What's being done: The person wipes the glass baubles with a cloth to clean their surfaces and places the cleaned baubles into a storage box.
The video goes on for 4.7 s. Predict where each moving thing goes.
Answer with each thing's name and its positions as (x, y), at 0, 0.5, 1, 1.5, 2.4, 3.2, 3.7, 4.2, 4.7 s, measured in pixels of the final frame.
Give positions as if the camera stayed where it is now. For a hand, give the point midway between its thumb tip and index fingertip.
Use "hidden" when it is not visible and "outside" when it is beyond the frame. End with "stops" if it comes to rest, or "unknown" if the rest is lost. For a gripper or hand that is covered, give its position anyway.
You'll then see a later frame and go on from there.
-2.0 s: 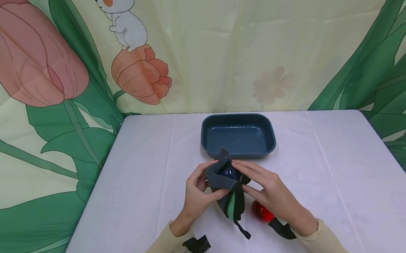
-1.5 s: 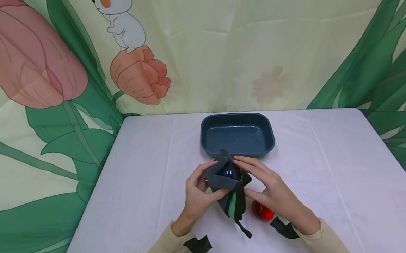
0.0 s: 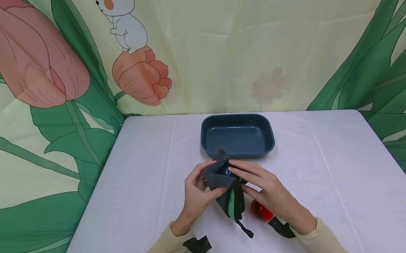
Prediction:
dark grey and green cloth: (226, 188) (226, 188) (225, 187) (222, 185) (212, 182) (208, 186) stops
blue glass bauble: (229, 173) (231, 174) (228, 171) (226, 170) (226, 163) (229, 144) (226, 135) (227, 130) (227, 134)
left hand: (223, 174) (223, 174) (222, 172) (217, 172) (206, 173) (202, 177) stops
right hand: (236, 181) (239, 177) (236, 178) (232, 177) (235, 165) (234, 148) (229, 140) (229, 134) (229, 136)

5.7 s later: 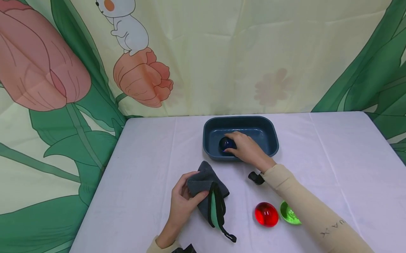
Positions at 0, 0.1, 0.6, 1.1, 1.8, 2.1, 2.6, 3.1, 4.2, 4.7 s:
dark grey and green cloth: (209, 192) (210, 192) (211, 192) (213, 190) (215, 191) (215, 192) stops
blue glass bauble: (227, 145) (227, 145) (219, 151) stops
red glass bauble: (266, 214) (266, 214) (266, 214) (266, 214) (266, 214) (266, 214) (266, 214) (266, 214) (264, 212) (261, 199)
left hand: (205, 182) (206, 182) (207, 183) (210, 181) (211, 183) (212, 183) (212, 184) (211, 184) (212, 184) (215, 183)
right hand: (227, 143) (227, 143) (230, 141) (240, 148) (252, 174) (255, 185) (258, 201) (260, 215) (261, 218) (259, 205)

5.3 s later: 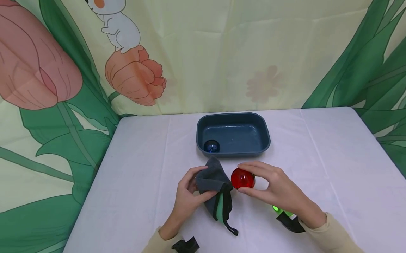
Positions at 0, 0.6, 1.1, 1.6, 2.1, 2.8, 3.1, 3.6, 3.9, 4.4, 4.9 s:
dark grey and green cloth: (216, 187) (221, 190) (224, 188) (223, 189) (220, 190) (219, 187) (221, 186) (222, 185) (222, 186) (221, 183) (224, 183)
red glass bauble: (243, 179) (231, 174) (229, 174) (226, 175) (224, 176) (222, 174) (223, 173) (225, 171) stops
left hand: (214, 179) (222, 180) (226, 179) (222, 178) (220, 179) (218, 175) (220, 175) (222, 175) (222, 176) (219, 173) (221, 171)
right hand: (241, 182) (231, 174) (227, 173) (224, 172) (230, 176) (231, 179) (232, 178) (232, 172) stops

